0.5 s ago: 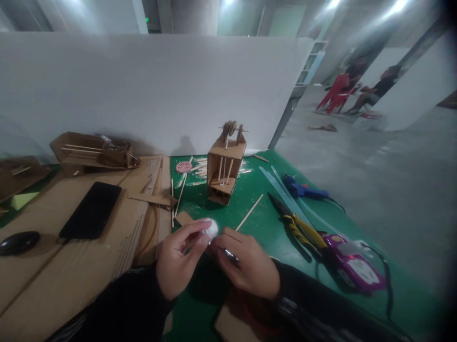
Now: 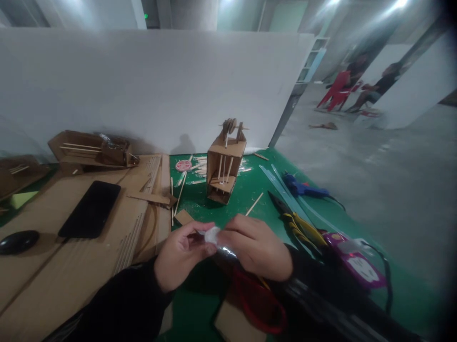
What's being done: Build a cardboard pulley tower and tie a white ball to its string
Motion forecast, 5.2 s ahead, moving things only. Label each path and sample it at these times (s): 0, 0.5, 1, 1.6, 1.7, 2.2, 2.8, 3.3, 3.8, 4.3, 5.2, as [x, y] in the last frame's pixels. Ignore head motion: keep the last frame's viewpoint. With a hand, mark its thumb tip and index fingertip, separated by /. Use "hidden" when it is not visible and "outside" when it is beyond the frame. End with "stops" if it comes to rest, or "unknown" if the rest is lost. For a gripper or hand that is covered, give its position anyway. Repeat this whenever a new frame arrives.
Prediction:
white ball: [212, 237] [214, 240] [205, 229] [214, 243] [215, 245] [213, 242] [207, 226] [212, 235] [216, 244] stops
left hand: [216, 245]/[214, 227] [215, 249]/[216, 222] [207, 233]/[204, 217] [218, 257]/[214, 235] [218, 256]/[215, 232] [217, 253]/[214, 229] [206, 232]/[205, 218] [213, 241]/[212, 225] [215, 251]/[214, 224] [217, 256]/[222, 235] [219, 257]/[212, 241]
right hand: [225, 237]/[218, 242] [221, 223]/[214, 227] [212, 251]/[212, 258] [228, 236]/[217, 237] [229, 231]/[218, 233] [218, 231]/[214, 237] [213, 245]/[211, 251] [224, 244]/[218, 249] [225, 221]/[220, 224] [221, 230]/[214, 235] [231, 245]/[220, 248]

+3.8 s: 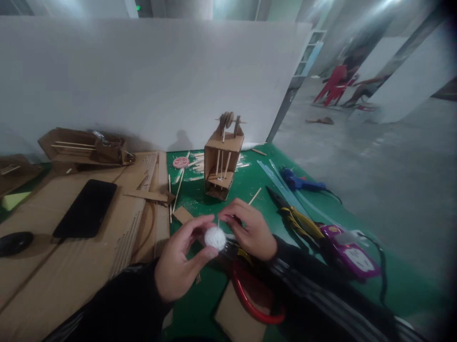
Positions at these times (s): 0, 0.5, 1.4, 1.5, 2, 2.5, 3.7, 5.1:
white ball: [215, 239] [218, 243] [215, 242] [217, 247] [216, 240] [203, 228] [216, 241] [213, 239]
left hand: [214, 247]/[213, 220] [216, 251]/[220, 231] [217, 253]/[210, 237] [219, 257]/[213, 239] [214, 251]/[218, 228] [205, 233]/[194, 214] [214, 250]/[212, 233] [211, 246]/[210, 230]
right hand: [223, 216]/[218, 220] [219, 225]/[213, 231] [230, 240]/[219, 243] [229, 234]/[218, 237] [218, 223]/[215, 229] [215, 250]/[212, 257] [216, 229]/[213, 234] [217, 231]/[215, 239]

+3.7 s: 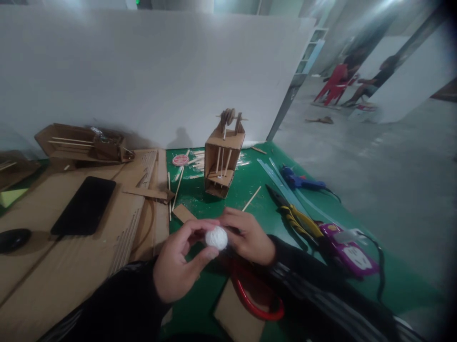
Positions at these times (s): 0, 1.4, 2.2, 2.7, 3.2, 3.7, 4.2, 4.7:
white ball: [216, 238] [213, 237] [211, 234] [215, 241] [208, 231] [210, 233] [216, 243] [210, 236]
left hand: [214, 248]/[213, 231] [211, 244]/[210, 228] [213, 236]/[212, 223] [216, 247]/[215, 221] [209, 235]/[210, 216] [211, 236]/[208, 225] [217, 248]/[215, 231] [207, 236]/[206, 224]
right hand: [216, 227]/[213, 231] [218, 229]/[215, 237] [226, 230]/[220, 236] [217, 219]/[213, 222] [217, 228]/[216, 236] [220, 255]/[218, 262] [222, 227]/[218, 231] [214, 229]/[216, 238]

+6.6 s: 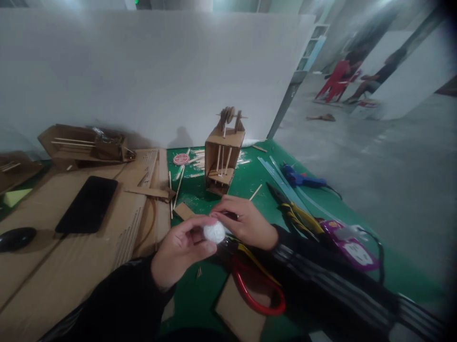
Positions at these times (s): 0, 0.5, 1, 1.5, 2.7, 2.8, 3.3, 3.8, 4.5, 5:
white ball: [214, 233] [206, 221] [208, 226] [213, 236] [213, 233] [214, 233] [204, 223] [205, 225] [208, 226] [201, 223]
left hand: [214, 245]/[214, 222] [205, 225]/[205, 211] [209, 226]/[207, 216] [212, 237]/[209, 221] [210, 236]/[213, 221] [210, 237]/[212, 217] [204, 225]/[204, 210] [210, 230]/[206, 216] [209, 232]/[206, 217] [207, 227]/[200, 216]
right hand: [213, 215]/[212, 218] [214, 227]/[217, 236] [218, 252]/[215, 257] [215, 214]/[213, 217] [217, 214]/[214, 218] [214, 211]/[213, 215] [209, 230]/[213, 240] [220, 235]/[212, 240] [216, 215]/[213, 220] [212, 245]/[208, 251]

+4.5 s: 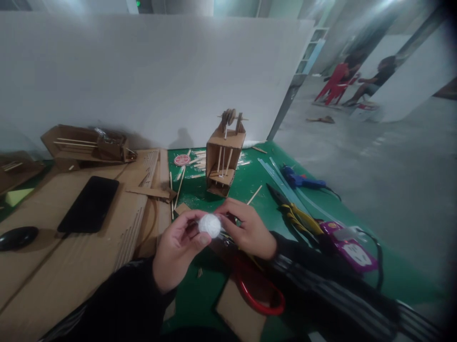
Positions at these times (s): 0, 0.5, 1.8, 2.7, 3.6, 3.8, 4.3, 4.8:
white ball: [209, 226] [203, 223] [202, 224] [212, 230] [207, 224] [209, 227] [216, 238] [215, 236]
left hand: [211, 232]/[208, 217] [209, 227]/[201, 216] [208, 227]/[198, 215] [210, 230]/[210, 217] [205, 222]/[206, 213] [207, 226]/[210, 215] [210, 239]/[211, 215] [211, 237]/[219, 220]
right hand: [218, 216]/[214, 220] [213, 245]/[210, 251] [207, 246]/[206, 254] [225, 218]/[219, 222] [217, 244]/[211, 249] [221, 249]/[216, 256] [221, 219]/[215, 221] [215, 221]/[214, 226]

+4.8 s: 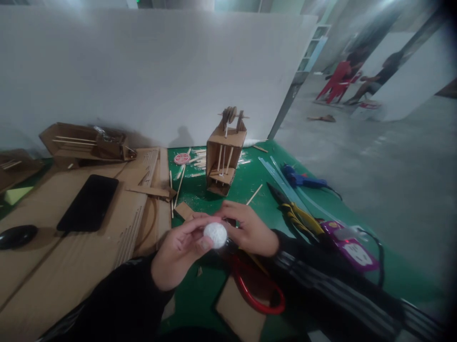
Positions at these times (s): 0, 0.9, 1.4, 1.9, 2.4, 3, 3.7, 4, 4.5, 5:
white ball: [215, 236] [213, 235] [216, 237] [209, 223] [211, 227] [216, 234] [209, 225] [212, 230] [217, 236] [212, 227]
left hand: [212, 237]/[219, 220] [213, 233]/[215, 222] [214, 238]/[212, 220] [206, 226]/[206, 212] [212, 228]/[209, 217] [216, 238]/[215, 216] [208, 224]/[203, 209] [215, 232]/[213, 223] [218, 240]/[215, 226] [211, 234]/[209, 218]
right hand: [215, 220]/[214, 226] [230, 241]/[226, 253] [217, 216]/[214, 219] [214, 221]/[217, 228] [221, 243]/[222, 251] [218, 213]/[219, 216] [217, 244]/[217, 250] [227, 244]/[225, 253] [221, 219]/[219, 224] [215, 219]/[216, 226]

